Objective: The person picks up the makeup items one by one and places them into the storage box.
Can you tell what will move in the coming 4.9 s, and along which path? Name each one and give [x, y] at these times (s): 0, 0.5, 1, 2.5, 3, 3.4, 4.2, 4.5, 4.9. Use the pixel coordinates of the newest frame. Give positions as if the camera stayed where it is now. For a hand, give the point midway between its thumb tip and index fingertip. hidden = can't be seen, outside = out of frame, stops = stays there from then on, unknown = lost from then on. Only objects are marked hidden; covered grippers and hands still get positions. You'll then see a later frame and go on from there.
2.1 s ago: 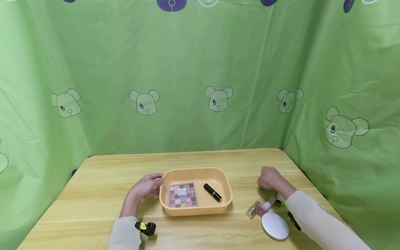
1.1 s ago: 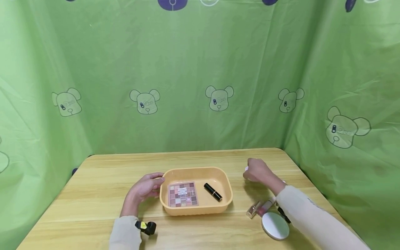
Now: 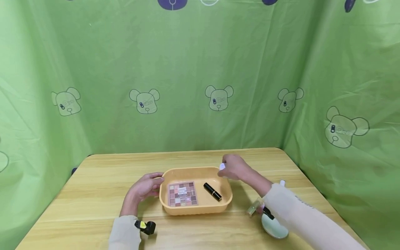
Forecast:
small white patterned round compact: [223, 167] [208, 175] [202, 186] [201, 196] [200, 197] [200, 197] [201, 198] [205, 201] [206, 199]
right hand: [231, 170] [216, 178] [212, 189] [209, 199] [209, 199] [210, 199] [211, 196] [211, 193] [214, 186]

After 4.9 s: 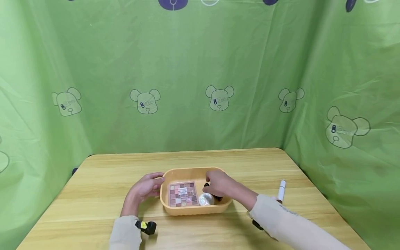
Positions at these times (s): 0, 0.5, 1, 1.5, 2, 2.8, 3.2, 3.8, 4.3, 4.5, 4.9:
large silver-white round compact: hidden [276, 227] [276, 227] [276, 227] [276, 227] [276, 227] [276, 227] [278, 227] [279, 226] [280, 226] [278, 218]
right hand: [215, 186] [224, 179] [236, 176] [247, 183] [257, 193] [269, 209] [272, 217] [273, 219] [276, 219] [278, 218] [277, 213]

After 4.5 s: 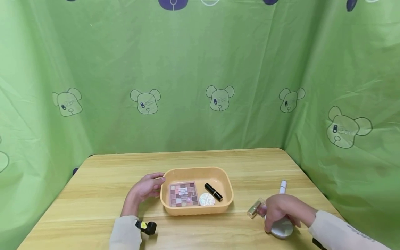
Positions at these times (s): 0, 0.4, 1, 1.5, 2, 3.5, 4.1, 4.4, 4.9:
large silver-white round compact: [281, 226] [278, 219] [268, 205] [255, 190] [240, 176] [200, 178] [196, 179] stops
right hand: [278, 219] [278, 213] [268, 198] [259, 187] [246, 176] [207, 179] [204, 181] stops

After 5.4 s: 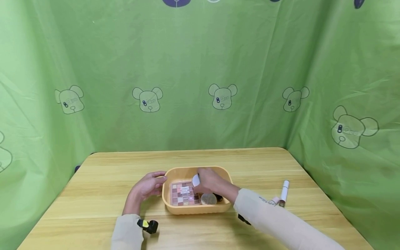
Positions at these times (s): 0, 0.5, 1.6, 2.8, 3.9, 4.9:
black lipstick: [219, 197] [219, 197] [223, 197] [222, 184] [224, 193] [224, 193]
right hand: [206, 184] [210, 185] [213, 185] [205, 191] [211, 191] [212, 188]

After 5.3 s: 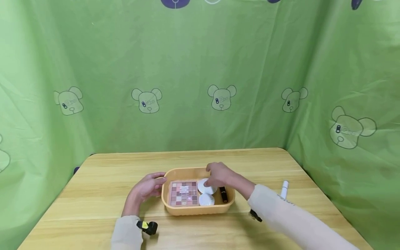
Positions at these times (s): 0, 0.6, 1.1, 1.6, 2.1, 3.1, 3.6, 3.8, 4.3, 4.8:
gold lipstick: hidden [257, 210] [257, 210] [257, 210] [257, 210] [255, 210] [254, 209] [252, 207] stops
right hand: [215, 177] [230, 164] [247, 170] [253, 186] [259, 196] [259, 206] [260, 204] [258, 203] [256, 200] [258, 198]

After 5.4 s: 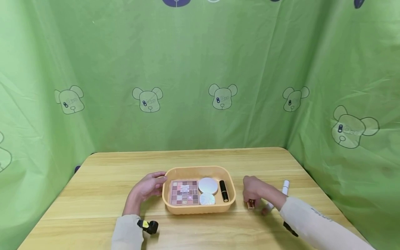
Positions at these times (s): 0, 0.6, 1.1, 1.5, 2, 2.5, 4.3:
gold lipstick: [251, 202] [252, 200] [248, 188] [241, 178] [232, 177] [223, 186] [218, 200]
right hand: [257, 197] [257, 190] [252, 176] [246, 165] [237, 166] [229, 173] [227, 194]

